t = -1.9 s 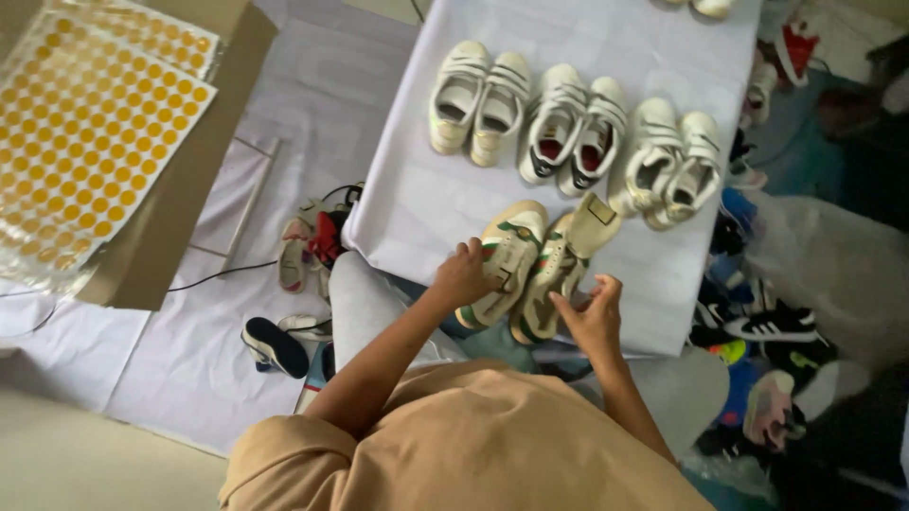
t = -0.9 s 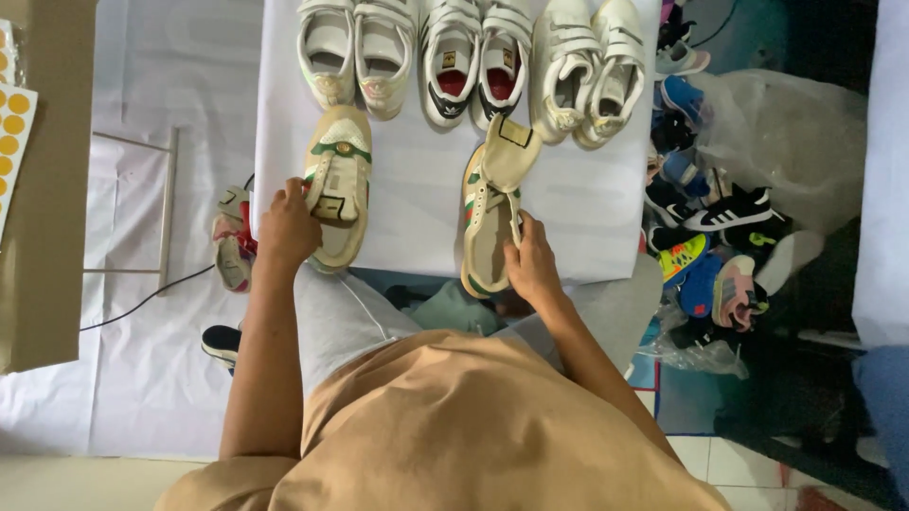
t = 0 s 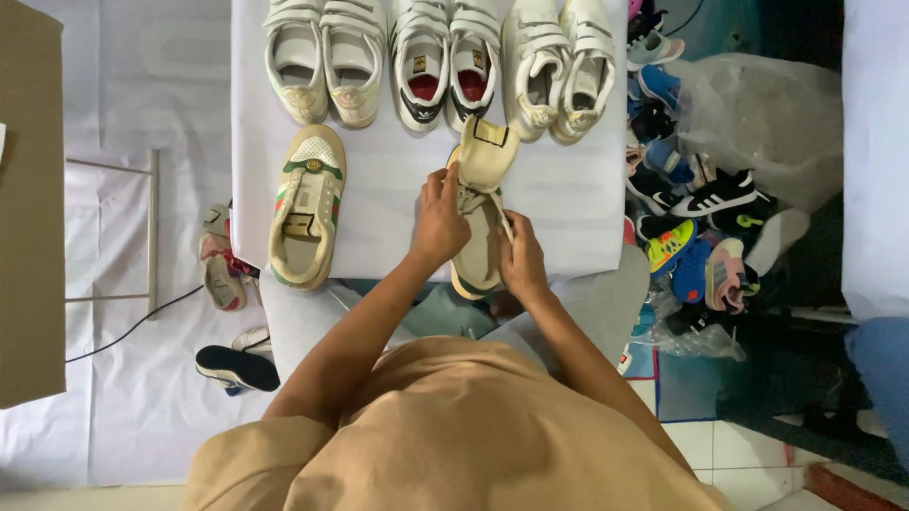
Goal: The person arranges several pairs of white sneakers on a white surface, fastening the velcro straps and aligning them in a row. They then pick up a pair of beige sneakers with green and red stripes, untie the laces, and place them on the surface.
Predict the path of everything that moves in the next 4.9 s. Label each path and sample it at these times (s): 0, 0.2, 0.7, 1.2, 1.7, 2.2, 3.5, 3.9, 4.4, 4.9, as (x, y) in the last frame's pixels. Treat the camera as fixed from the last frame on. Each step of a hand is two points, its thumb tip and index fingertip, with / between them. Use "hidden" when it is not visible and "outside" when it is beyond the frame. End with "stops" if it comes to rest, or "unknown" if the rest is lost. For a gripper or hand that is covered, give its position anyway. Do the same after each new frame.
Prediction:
cream shoelace: hidden hidden hidden hidden (603, 186) (526, 220) (487, 205) (483, 202) (517, 196) (514, 175)
left hand: (456, 218)/(450, 163) (441, 219)/(453, 166) (444, 214)/(456, 176) (442, 219)/(449, 179) (450, 219)/(456, 166) (454, 212)/(467, 207) (441, 227)/(438, 202) (435, 226)/(433, 205) (481, 248)/(464, 201) (460, 176)/(461, 171)
right hand: (502, 229)/(502, 211) (506, 229)/(502, 215) (493, 231)/(504, 215) (452, 214)/(458, 207) (636, 175)/(628, 179) (488, 237)/(497, 196) (477, 229)/(449, 203) (470, 233)/(445, 227) (527, 197)/(527, 181) (554, 167)/(544, 158)

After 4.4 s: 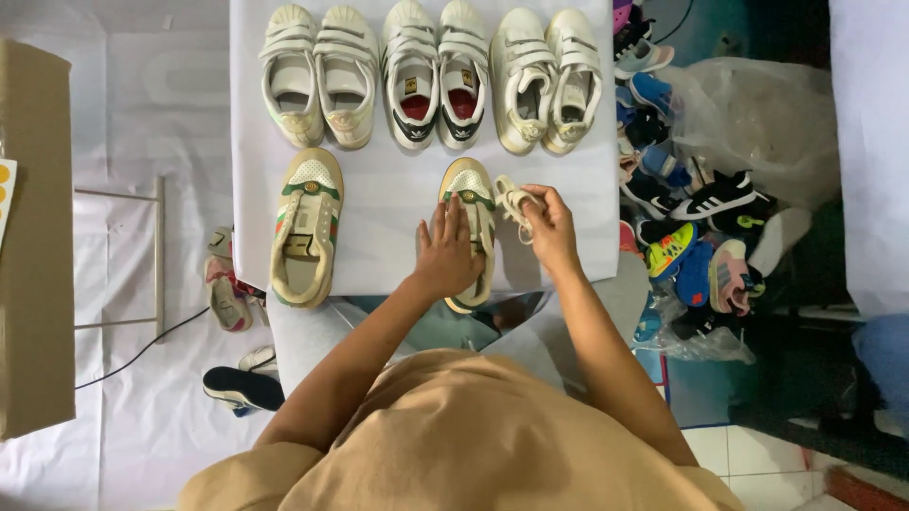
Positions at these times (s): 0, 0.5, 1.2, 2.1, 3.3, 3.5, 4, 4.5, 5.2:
cream shoelace: (514, 203) (509, 182) (489, 196) (534, 188) (508, 202) (508, 202) (487, 185) (486, 168) (524, 152)
left hand: (480, 255)/(462, 210) (456, 185)/(457, 180) (438, 188)/(444, 196) (418, 197)/(431, 177) (502, 209)/(499, 158) (496, 199)/(506, 187) (490, 199)/(495, 198) (411, 149)/(420, 157) (375, 126)/(386, 129)
right hand: (524, 203)/(523, 188) (548, 174)/(538, 164) (519, 205)/(532, 177) (622, 167)/(619, 161) (514, 197)/(511, 174) (516, 205)/(514, 180) (494, 210)/(503, 191) (601, 169)/(614, 163) (642, 180)/(636, 169)

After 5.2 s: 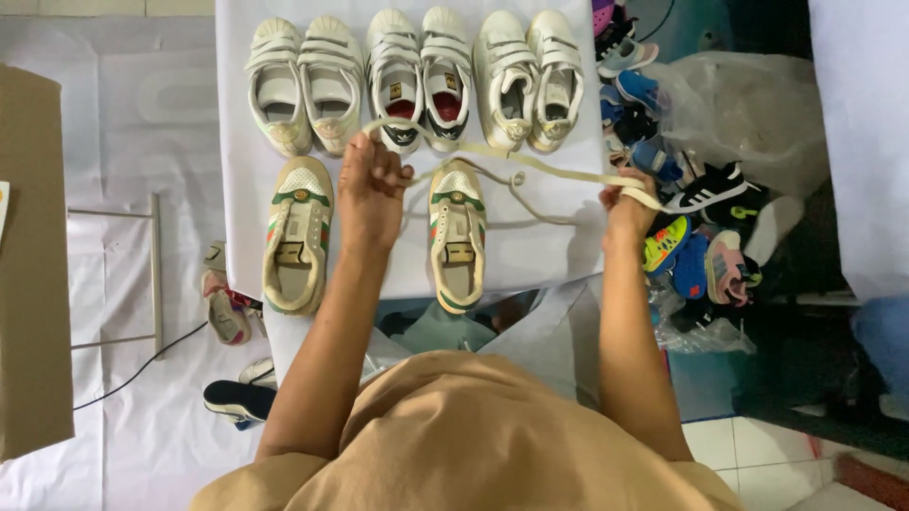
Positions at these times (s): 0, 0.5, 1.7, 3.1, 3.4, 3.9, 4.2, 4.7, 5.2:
cream shoelace: (511, 158) (511, 180) (517, 193) (488, 180) (507, 191) (555, 214) (560, 210) (552, 211) (554, 213)
left hand: (360, 138)/(371, 141) (518, 206)/(518, 166) (501, 199)/(499, 186) (387, 159)/(399, 160) (410, 171)/(422, 169) (491, 240)/(490, 242) (492, 236)/(488, 234) (468, 198)/(470, 190) (462, 205)/(461, 193)
right hand: (632, 180)/(625, 170) (506, 203)/(496, 185) (540, 196)/(523, 189) (504, 224)/(520, 179) (539, 215)/(536, 207) (474, 210)/(470, 201) (486, 208)/(483, 196) (481, 214)/(473, 194) (487, 206)/(482, 202)

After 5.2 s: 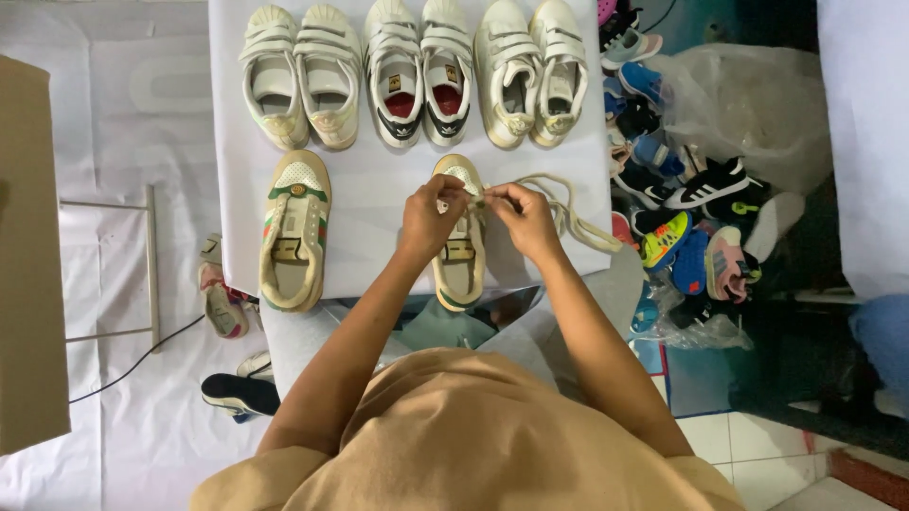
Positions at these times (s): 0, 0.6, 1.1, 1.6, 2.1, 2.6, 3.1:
left hand: (465, 201)/(464, 189) (466, 223)/(462, 214) (465, 226)/(463, 217) (466, 226)/(464, 217) (461, 225)/(457, 220) (451, 209)/(447, 207) (452, 235)/(447, 198)
right hand: (489, 202)/(484, 198) (495, 215)/(489, 208) (496, 215)/(493, 210) (485, 208)/(478, 207) (467, 230)/(472, 202) (467, 233)/(467, 201) (469, 203)/(465, 202)

